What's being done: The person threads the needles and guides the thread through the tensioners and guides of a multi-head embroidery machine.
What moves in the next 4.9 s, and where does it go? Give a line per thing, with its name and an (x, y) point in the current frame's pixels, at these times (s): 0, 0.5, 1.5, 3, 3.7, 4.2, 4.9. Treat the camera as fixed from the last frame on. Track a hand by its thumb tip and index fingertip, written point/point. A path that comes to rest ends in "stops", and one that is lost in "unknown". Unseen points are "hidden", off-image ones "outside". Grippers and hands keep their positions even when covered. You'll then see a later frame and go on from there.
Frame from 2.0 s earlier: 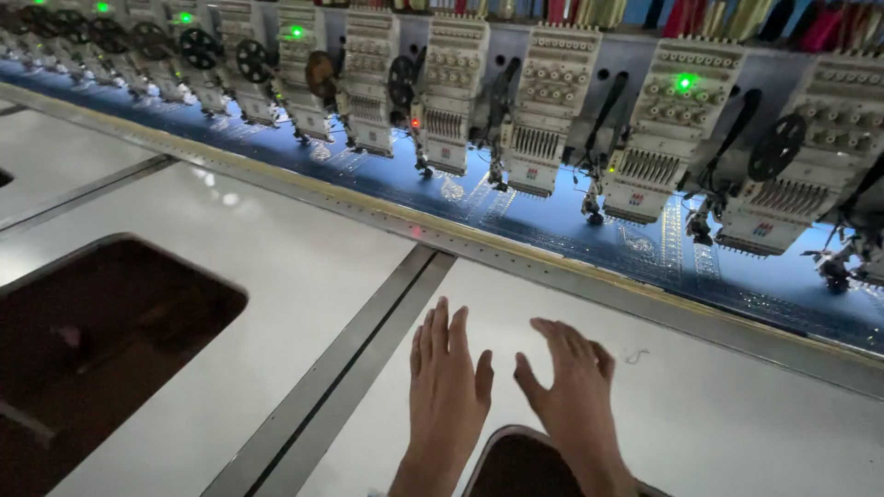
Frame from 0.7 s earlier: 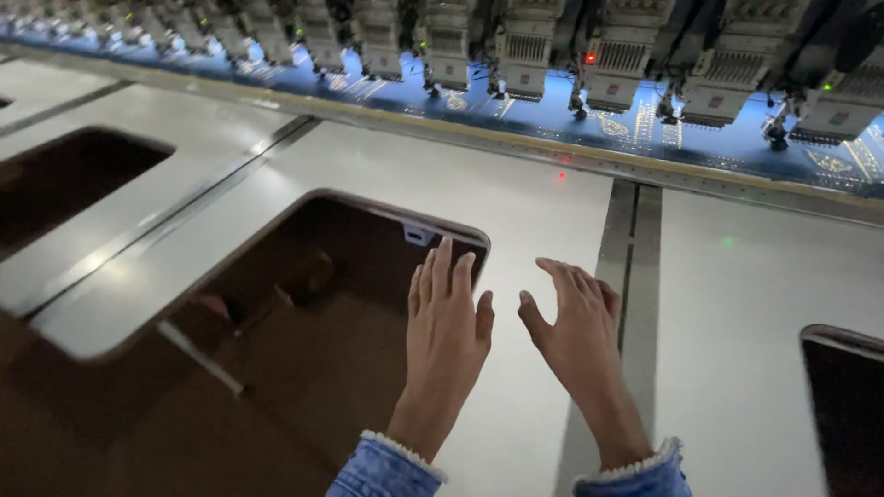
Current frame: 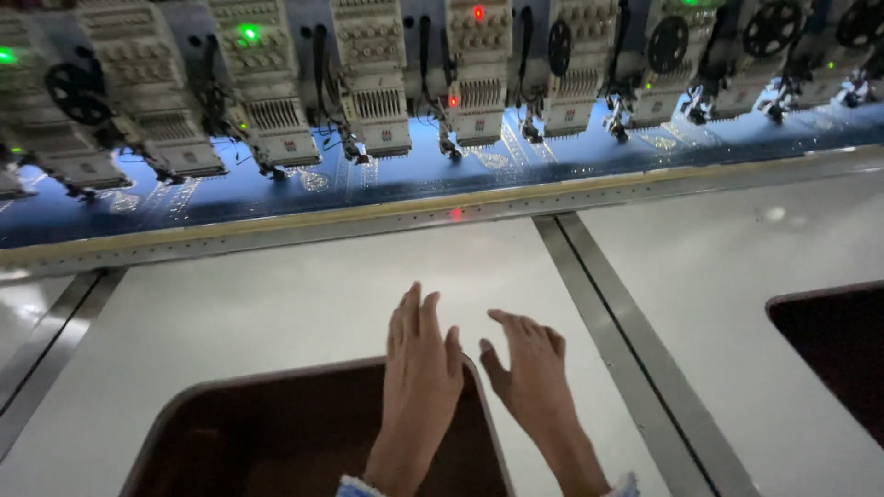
thin embroidery thread: hidden hidden (468, 136) (672, 140) (674, 123) stops
left hand: (455, 340)/(438, 308) (431, 214)/(422, 190) (466, 135)/(469, 136) (677, 137)/(674, 141) (671, 125)/(673, 129) (668, 131)/(670, 132) (663, 129)/(666, 129)
right hand: (485, 356)/(490, 327) (445, 227)/(449, 212) (474, 125)/(473, 125) (671, 148)/(665, 148) (680, 117)/(677, 120) (683, 108)/(681, 109) (677, 111)/(675, 111)

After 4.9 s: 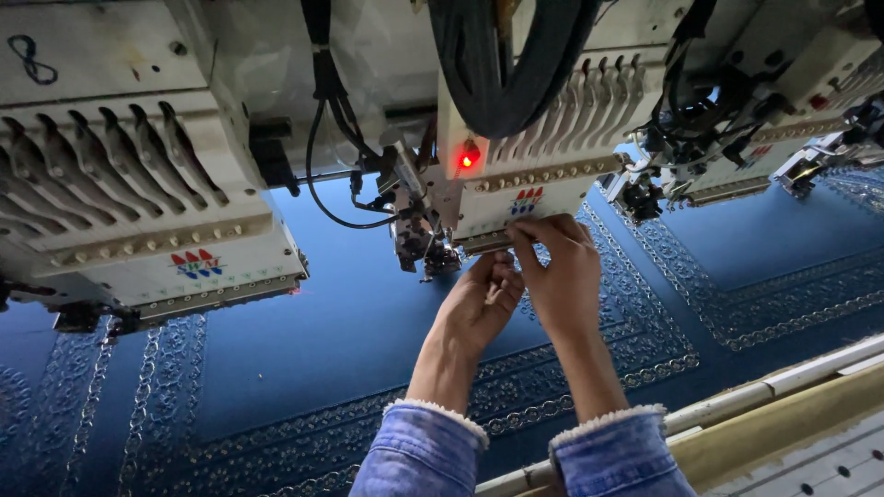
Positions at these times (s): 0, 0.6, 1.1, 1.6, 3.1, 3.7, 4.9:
thin embroidery thread: (504, 251) (520, 270) (522, 309) (496, 294) (498, 300) (501, 307) (520, 285)
left hand: (499, 244)/(505, 245) (515, 289)/(521, 311) (503, 269)/(512, 268) (496, 303)/(492, 300) (486, 324)/(488, 321) (492, 304)/(488, 300) (522, 317)/(528, 318)
right hand: (518, 227)/(516, 224) (534, 242)/(538, 254) (537, 339)/(520, 342) (513, 271)/(523, 258) (518, 283)/(508, 287) (525, 296)/(519, 295) (522, 272)/(510, 267)

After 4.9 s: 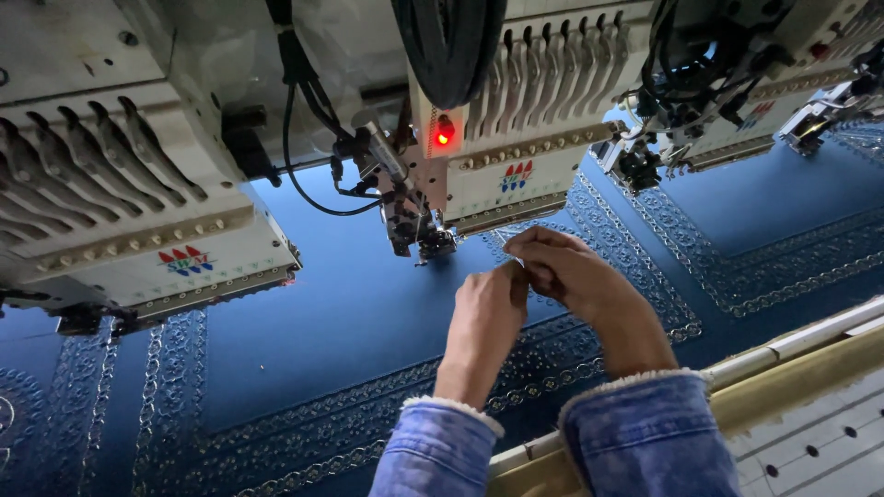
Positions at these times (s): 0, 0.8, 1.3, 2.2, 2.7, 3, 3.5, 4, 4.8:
thin embroidery thread: (517, 262) (494, 282) (496, 269) (496, 264) (497, 260) (496, 264) (494, 266) (492, 266) (495, 256)
left hand: (520, 294)/(526, 295) (511, 294)/(501, 299) (489, 256)/(489, 255) (486, 255)/(488, 256) (490, 248)/(505, 280) (483, 257)/(490, 260) (484, 256)/(490, 265) (476, 257)/(479, 257) (472, 255)/(476, 235)
right hand: (517, 249)/(506, 245) (506, 243)/(493, 303) (512, 261)/(504, 271) (503, 259)/(499, 261) (503, 260)/(500, 263) (506, 256)/(501, 258) (502, 259)/(495, 262) (498, 262)/(495, 260) (494, 248)/(501, 240)

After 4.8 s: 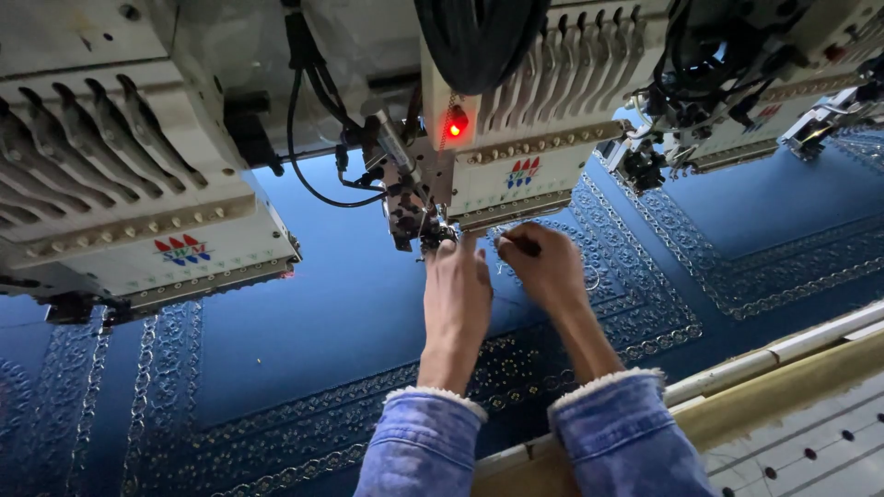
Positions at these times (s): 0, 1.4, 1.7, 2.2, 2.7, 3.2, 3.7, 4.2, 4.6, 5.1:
left hand: (475, 252)/(479, 232) (486, 268)/(477, 239) stops

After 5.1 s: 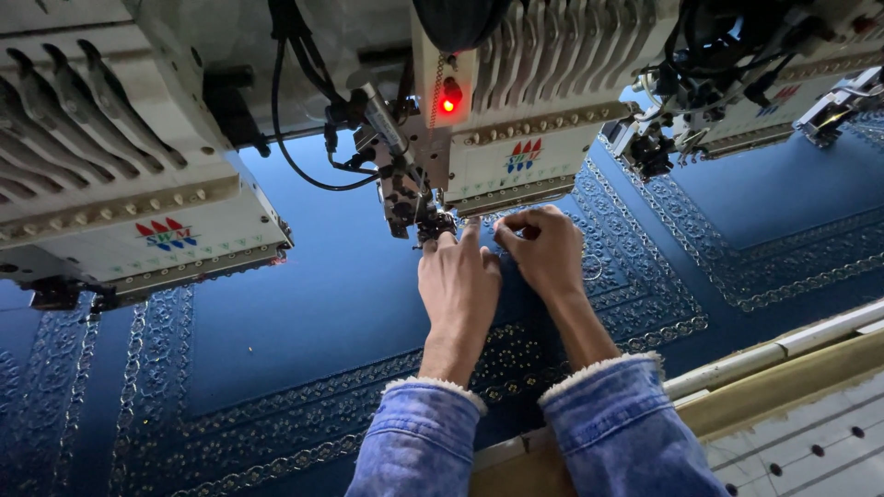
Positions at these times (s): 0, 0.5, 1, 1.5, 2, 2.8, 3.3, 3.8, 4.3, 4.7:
thin embroidery thread: (490, 226) (493, 224) (493, 222) (493, 221) (491, 224) (480, 223) (494, 226) (494, 222) (504, 272) (511, 248)
left hand: (485, 254)/(474, 218) (485, 253)/(477, 222) (486, 254)/(479, 221) (488, 256)/(483, 224) (490, 258)/(482, 225) (484, 253)/(468, 224) (491, 224)/(493, 215) (483, 225)/(485, 223) (498, 283)/(506, 291) (496, 273)/(520, 270)
right hand: (501, 231)/(503, 219) (504, 228)/(507, 217) (502, 225)/(506, 215) (497, 227)/(503, 216) (495, 232)/(499, 217) (493, 227)/(494, 214) (503, 237)/(492, 217) (511, 231)/(504, 215) (517, 242)/(505, 241) (512, 242)/(498, 253)

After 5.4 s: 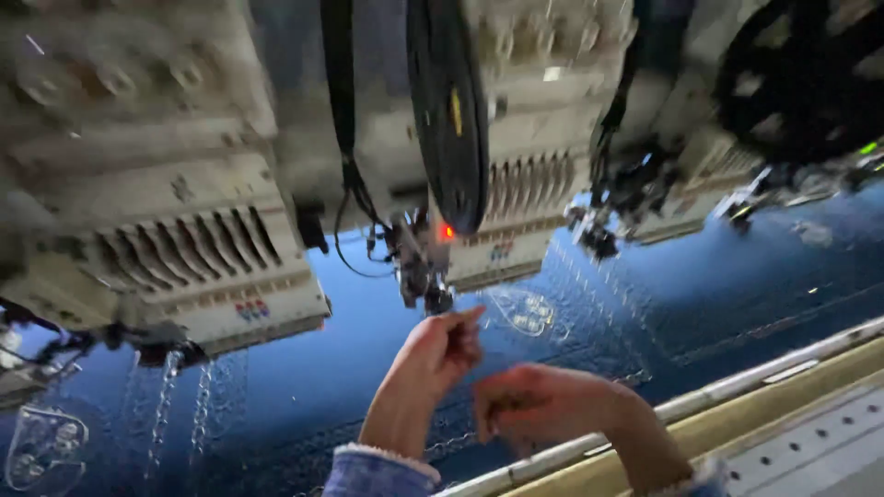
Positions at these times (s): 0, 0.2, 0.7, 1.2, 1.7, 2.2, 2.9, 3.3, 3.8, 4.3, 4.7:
left hand: (481, 312)/(470, 315) (458, 317)/(473, 309) (499, 267)/(532, 286) (535, 264)/(572, 276) (435, 353)/(405, 336) (427, 303)/(403, 320) (417, 272)/(442, 292) (402, 362)/(395, 354) (306, 133)/(263, 165) outside/(276, 29) (266, 286)/(262, 298)
right hand: (499, 423)/(488, 438) (533, 391)/(504, 382) outside/(539, 11) outside outside outside outside outside outside outside outside

